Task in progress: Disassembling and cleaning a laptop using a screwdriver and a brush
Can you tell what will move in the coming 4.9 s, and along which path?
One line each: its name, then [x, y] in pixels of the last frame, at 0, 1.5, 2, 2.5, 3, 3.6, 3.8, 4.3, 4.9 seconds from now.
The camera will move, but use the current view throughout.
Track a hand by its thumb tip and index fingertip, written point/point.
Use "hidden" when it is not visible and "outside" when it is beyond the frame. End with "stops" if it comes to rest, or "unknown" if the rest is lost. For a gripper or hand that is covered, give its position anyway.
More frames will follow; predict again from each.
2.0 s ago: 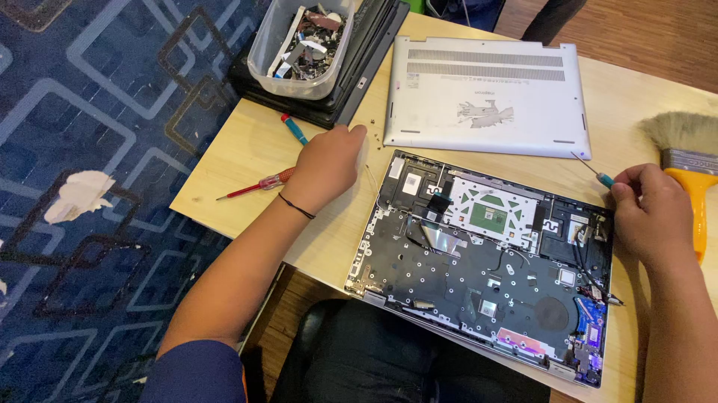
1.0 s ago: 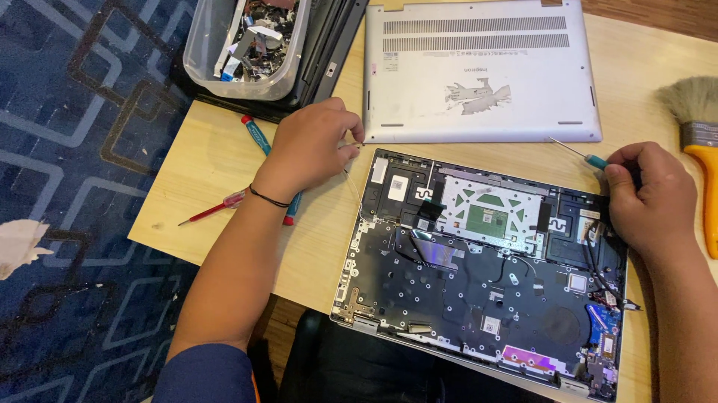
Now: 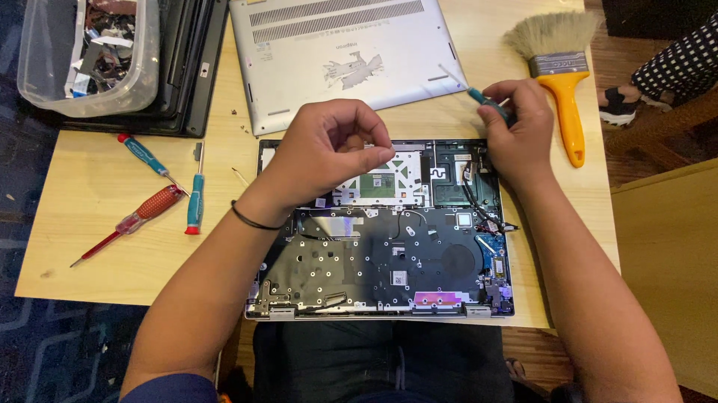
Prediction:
teal precision screwdriver with red cap: [482, 100] [469, 153] [468, 159] [478, 156] [471, 157] [475, 149] [475, 147] [474, 147] [540, 125]
left hand: [388, 160]/[387, 143] [381, 154]/[380, 149] [382, 155]/[383, 152] [383, 154]/[381, 151] [382, 156]/[383, 154] [386, 160]/[385, 153] [387, 160]/[386, 153] [384, 159]/[389, 156] [377, 147]/[380, 146]
right hand: [479, 103]/[489, 95] [470, 158]/[507, 142] [467, 166]/[501, 147] [472, 166]/[501, 147] [466, 166]/[493, 146] [470, 154]/[503, 139] [473, 150]/[504, 136] [471, 150]/[502, 134] [552, 122]/[578, 111]

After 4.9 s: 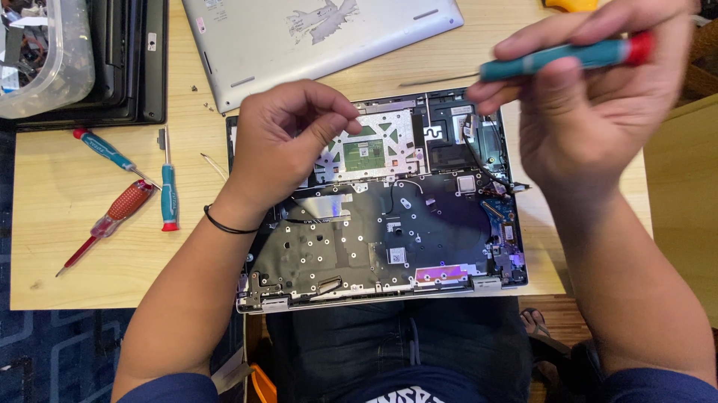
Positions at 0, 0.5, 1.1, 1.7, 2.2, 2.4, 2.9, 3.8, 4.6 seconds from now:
teal precision screwdriver with red cap: [544, 64] [697, 216] [656, 319] [680, 243] [681, 237] [679, 238] stops
left hand: [348, 116]/[351, 114] [368, 157]/[373, 159] [495, 370]/[499, 367] [496, 269]/[500, 272] [484, 248]/[500, 258] [486, 243]/[496, 256] [495, 254]/[511, 254] [498, 260]/[496, 258] [503, 255]/[509, 256]
right hand: [560, 58]/[598, 36] outside [691, 348]/outside [716, 245]/outside [708, 228]/outside [707, 229]/outside [705, 228]/outside [693, 222]/outside [695, 225]/outside

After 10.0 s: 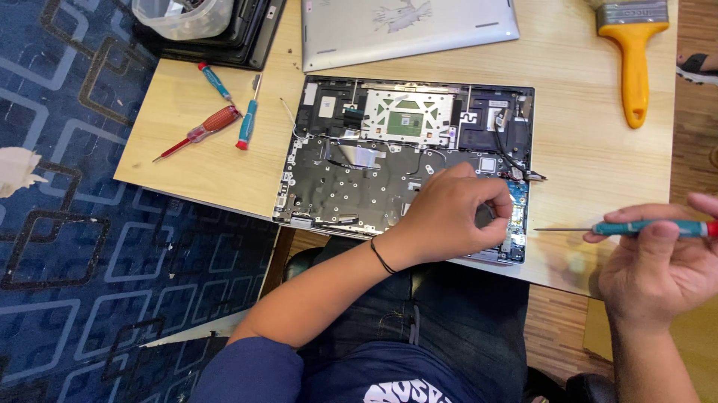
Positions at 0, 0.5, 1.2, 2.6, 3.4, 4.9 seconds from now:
teal precision screwdriver with red cap: [634, 228] [620, 231] [631, 230] [637, 229] [626, 230] [559, 222]
left hand: [498, 227]/[499, 220] [505, 217]/[512, 218] [499, 217]/[500, 229] [504, 225]/[505, 226] [472, 237]/[505, 233] [478, 226]/[498, 223]
right hand: [668, 224]/[693, 202] [652, 227]/[675, 207] [664, 224]/[692, 210] [669, 220]/[694, 208] [649, 219]/[681, 206] [533, 230]/[584, 195]

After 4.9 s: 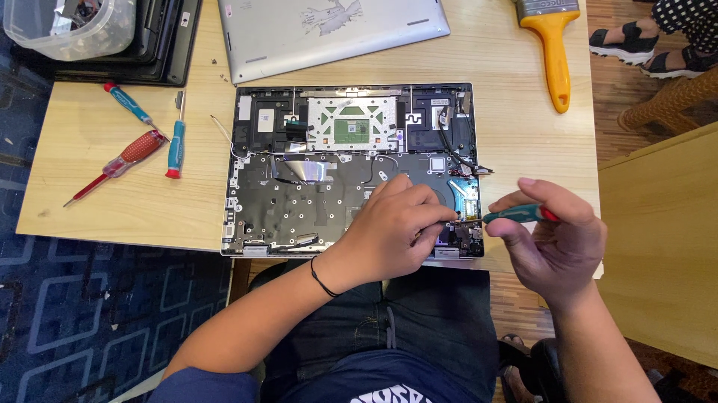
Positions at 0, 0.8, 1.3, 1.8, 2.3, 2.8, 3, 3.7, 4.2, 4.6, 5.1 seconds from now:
teal precision screwdriver with red cap: [510, 216] [508, 211] [509, 213] [508, 212] [502, 213] [493, 211] [498, 212] [487, 211] [485, 208] [484, 210] [485, 215]
left hand: [436, 226]/[455, 221] [429, 228]/[449, 227] [433, 232]/[439, 226] [434, 234]/[450, 221] [442, 230]/[446, 222] [498, 231]/[480, 206] [500, 226]/[498, 204] [482, 224]/[491, 205] [477, 222]/[484, 203] [483, 222]/[472, 202] [490, 229]/[475, 209]
right hand: [488, 227]/[530, 188] [486, 221]/[525, 177] [486, 222]/[526, 181] [486, 222]/[528, 181] [488, 222]/[518, 175] [494, 219]/[479, 180] [483, 214]/[498, 197] [488, 219]/[484, 195] [492, 211]/[486, 195] [491, 221]/[481, 198] [487, 223]/[481, 208]

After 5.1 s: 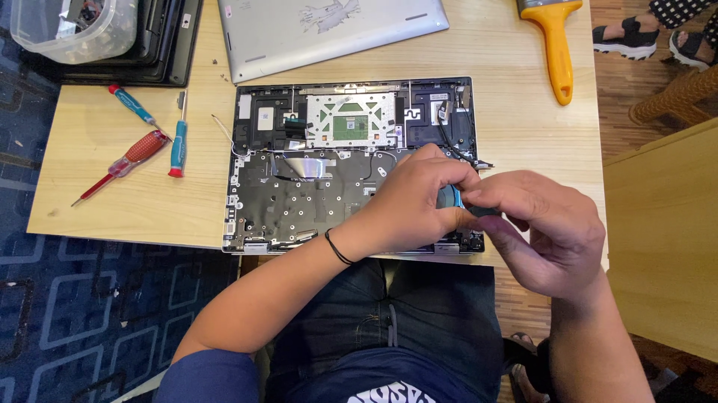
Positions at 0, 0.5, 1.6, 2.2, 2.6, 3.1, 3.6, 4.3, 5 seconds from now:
teal precision screwdriver with red cap: [480, 209] [487, 210] [487, 197] [532, 181] [551, 173] [590, 184] [646, 182] [643, 182] [623, 183]
left hand: [487, 223]/[472, 203] [465, 210]/[489, 203] [221, 92]/[233, 90] [225, 86]/[231, 89] [225, 87]/[227, 87] [402, 193]/[396, 188] [471, 228]/[467, 227] [465, 219]/[472, 223] [474, 223]/[468, 223]
right hand: [481, 217]/[474, 201] [466, 216]/[480, 200] [479, 211]/[491, 170] [529, 183]/[565, 141] [549, 170]/[593, 132] [592, 173]/[652, 147] [648, 169]/outside [640, 170]/[713, 139] [618, 169]/[686, 137]

